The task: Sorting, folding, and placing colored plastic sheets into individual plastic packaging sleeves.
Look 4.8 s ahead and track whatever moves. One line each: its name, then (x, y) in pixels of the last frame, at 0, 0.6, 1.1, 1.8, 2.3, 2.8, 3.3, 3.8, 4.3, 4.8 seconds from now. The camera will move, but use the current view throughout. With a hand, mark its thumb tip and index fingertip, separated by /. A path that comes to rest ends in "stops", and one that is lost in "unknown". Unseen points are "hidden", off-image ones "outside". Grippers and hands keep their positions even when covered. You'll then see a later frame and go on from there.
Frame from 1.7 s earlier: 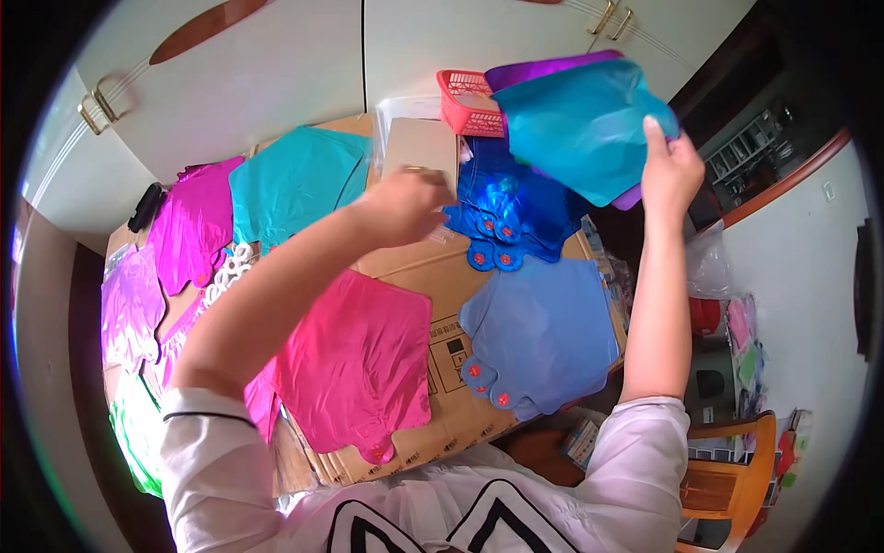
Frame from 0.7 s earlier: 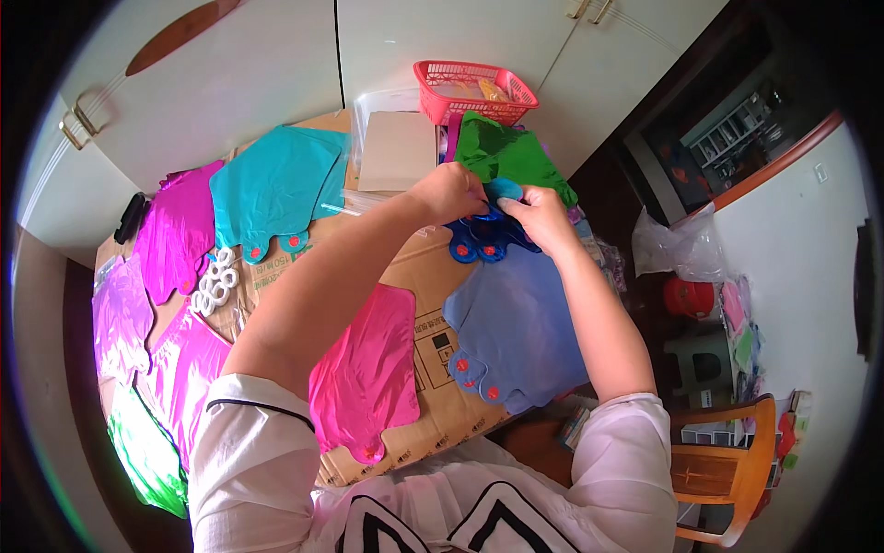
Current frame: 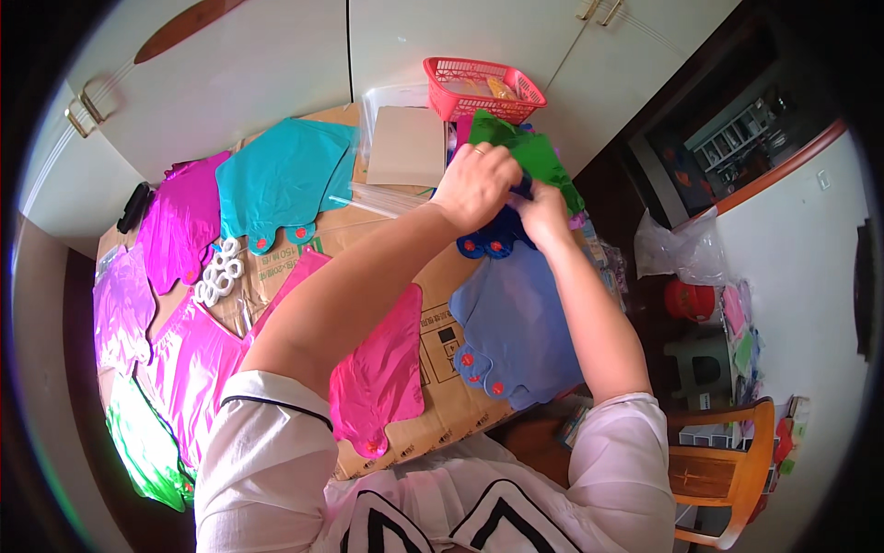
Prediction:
stack of colored foil balloon sheets: (525, 155) (697, 178) (537, 285) (540, 295) (536, 285) (709, 255) (314, 312) (323, 361) (324, 441) (340, 427)
left hand: (508, 198)/(509, 184) (488, 216)/(492, 200) (473, 391)/(496, 377) (511, 364)/(508, 348) (505, 377)/(521, 365) (502, 368)/(518, 356) (433, 523)/(437, 514) (372, 478)/(383, 475) (349, 508)/(391, 483) (382, 495)/(399, 477)
right hand: (506, 195)/(511, 180) (724, 168)/(724, 168) (539, 337)/(542, 324) (531, 356)/(530, 343) (536, 333)/(537, 329) (747, 281)/(745, 272) (416, 403)/(369, 399) (383, 414)/(367, 411) (391, 519)/(368, 489) (399, 521)/(383, 496)

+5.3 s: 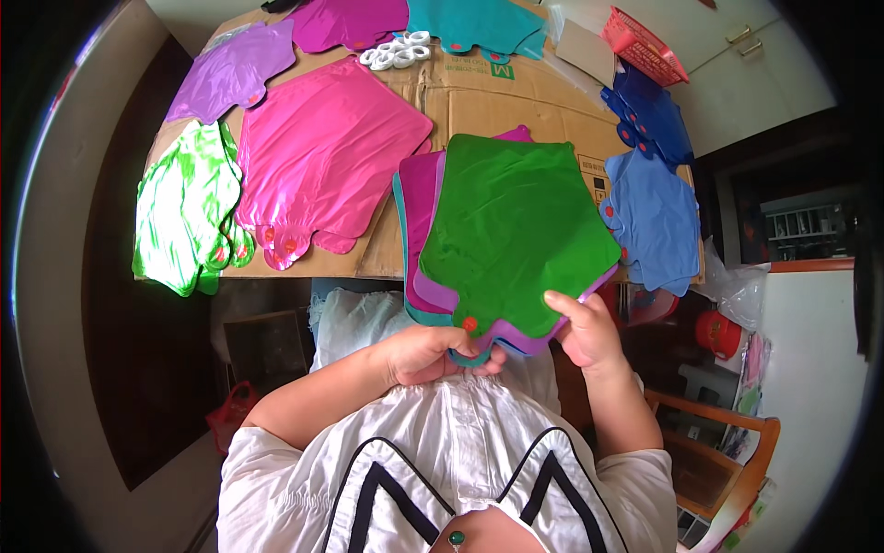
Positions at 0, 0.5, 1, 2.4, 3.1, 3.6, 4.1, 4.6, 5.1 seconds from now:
stack of colored foil balloon sheets: (511, 238) (506, 234) (487, 223) (500, 224) (505, 219) (501, 223) (503, 222) stops
left hand: (477, 345)/(496, 337) (485, 339)/(497, 339) (483, 318)/(489, 323) (520, 312)/(522, 320) (499, 300)/(518, 306) (512, 299)/(521, 305) (514, 305)/(525, 306) (505, 307)/(515, 310) (513, 297)/(519, 302)
right hand: (549, 294)/(542, 271) (541, 295)/(538, 263) (533, 292)/(526, 262) (515, 120)/(522, 120) (526, 131)/(513, 127) (519, 126)/(507, 128) (520, 124)/(509, 128) (516, 125)/(507, 126) (517, 122)/(509, 121)

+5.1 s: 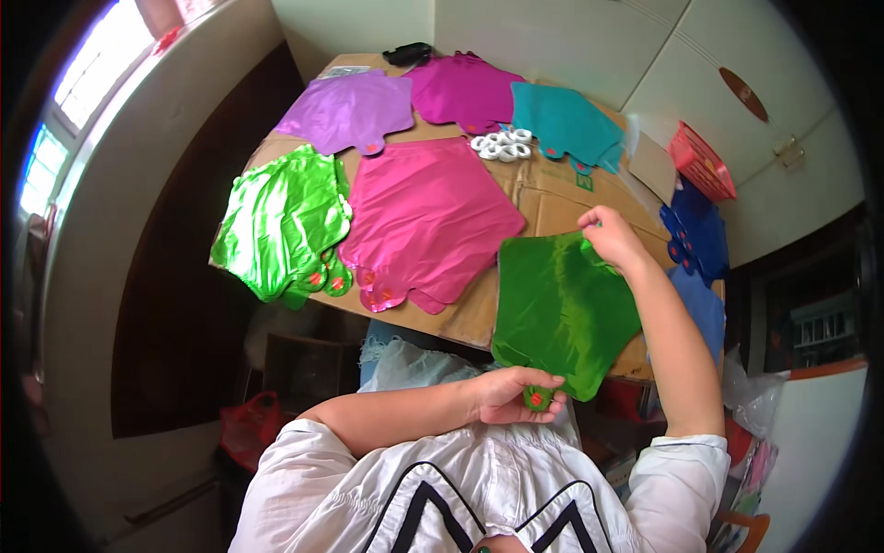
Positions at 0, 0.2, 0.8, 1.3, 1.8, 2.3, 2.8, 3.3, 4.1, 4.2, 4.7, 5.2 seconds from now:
stack of colored foil balloon sheets: (564, 310) (562, 312) (565, 310) (563, 313) (560, 308) (567, 307) (568, 324) (575, 317) stops
right hand: (587, 227)/(580, 225) (588, 231)/(581, 229) (577, 220)/(580, 226) (574, 217)/(581, 216) (585, 228)/(579, 224) (577, 224)/(577, 219) (530, 295)/(503, 289) (547, 264)/(543, 261) (588, 304)/(586, 295) stops

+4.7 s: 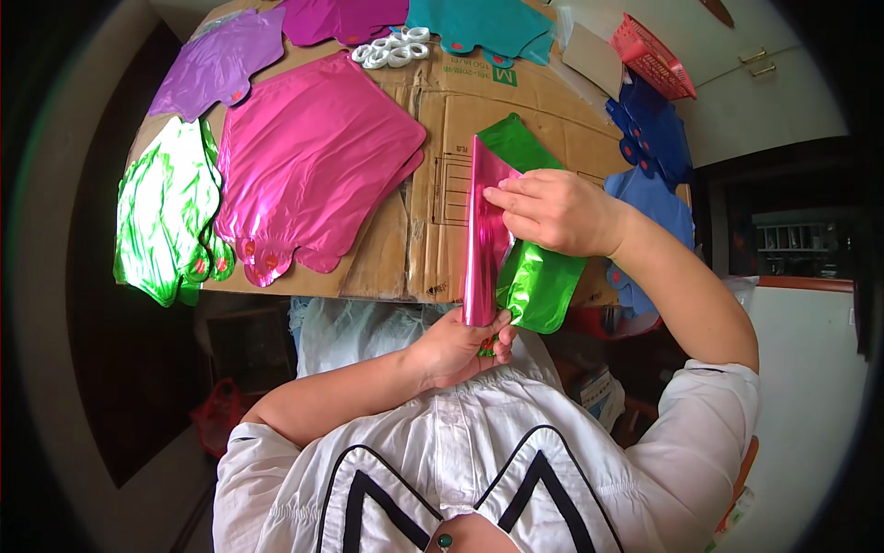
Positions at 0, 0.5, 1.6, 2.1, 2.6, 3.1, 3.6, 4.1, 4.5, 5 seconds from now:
stack of colored foil balloon sheets: (517, 243) (516, 242) (520, 230) (527, 238) (500, 221) (500, 212) (503, 227) (499, 225) (498, 230) (510, 220)
left hand: (509, 309)/(504, 325) (507, 311)/(506, 324) (467, 289)/(494, 189) (465, 292)/(498, 185) (466, 291)/(498, 158) (466, 291)/(505, 163) (462, 299)/(505, 183) (463, 299)/(505, 200) (462, 299)/(505, 192) (511, 234)/(499, 186)
right hand: (521, 225)/(518, 215) (520, 225)/(519, 216) (566, 299)/(588, 292) (582, 230)/(576, 243) (494, 210)/(502, 202) (480, 235)/(484, 215) (534, 189)/(530, 171) (500, 368)/(508, 304) (525, 217)/(540, 218) (523, 226)/(526, 223)

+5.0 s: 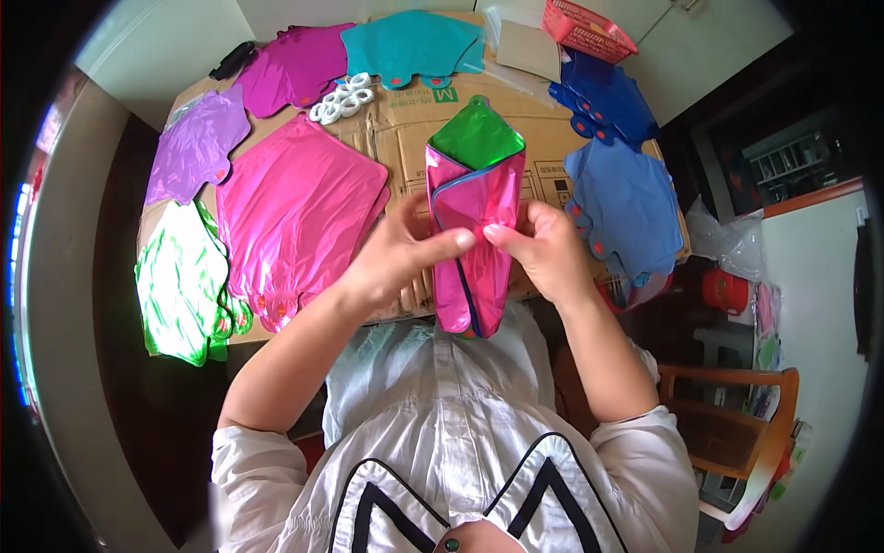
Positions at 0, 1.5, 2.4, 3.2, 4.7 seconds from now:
stack of colored foil balloon sheets: (474, 224) (465, 326) (455, 282) (453, 294) (478, 359)
left hand: (472, 236)/(458, 197) (471, 308)/(490, 290) (452, 272)/(454, 247) (456, 282)/(450, 249) (428, 334)/(458, 326)
right hand: (487, 226)/(491, 223) (526, 279)/(498, 276) (483, 292)/(479, 271) (509, 288)/(513, 241) (516, 322)/(498, 316)

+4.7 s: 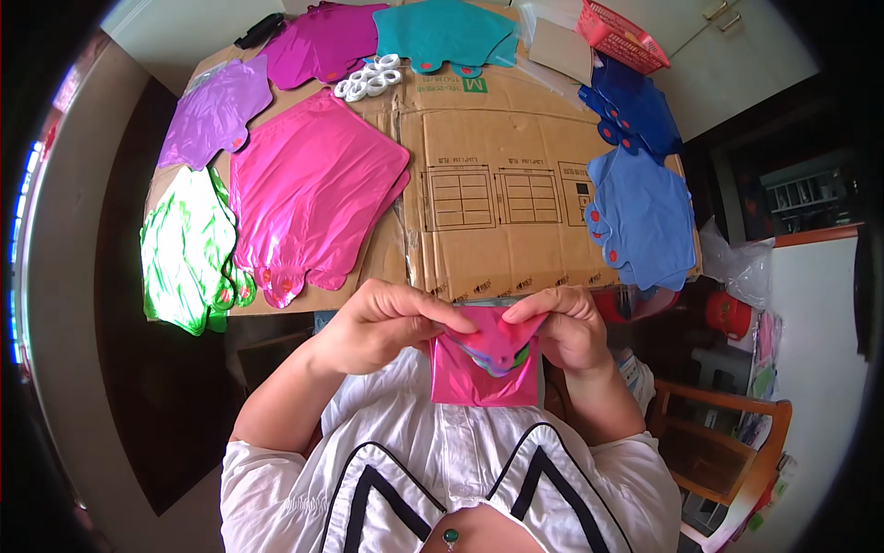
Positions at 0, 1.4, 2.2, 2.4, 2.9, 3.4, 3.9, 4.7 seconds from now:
stack of colored foil balloon sheets: (485, 354) (485, 275) (489, 280) (495, 270) (616, 162) (661, 178) (679, 171) (498, 277)
cardboard backing card: (561, 48) (561, 48) (561, 48) (561, 48) (561, 48) (568, 46) (580, 25) (480, 241)
left hand: (437, 324)/(469, 319) (450, 300)/(463, 296) (446, 293)/(466, 295) (453, 288)/(470, 286) (534, 115)/(536, 101) (541, 66)/(537, 64) (544, 33)/(541, 33) (462, 343)/(463, 327)
right hand: (526, 321)/(509, 313) (500, 301)/(488, 288) (502, 322)/(489, 309) (507, 302)/(496, 289) (616, 187)/(609, 184) (661, 191)/(655, 183) (676, 186)/(668, 171) (507, 291)/(507, 279)

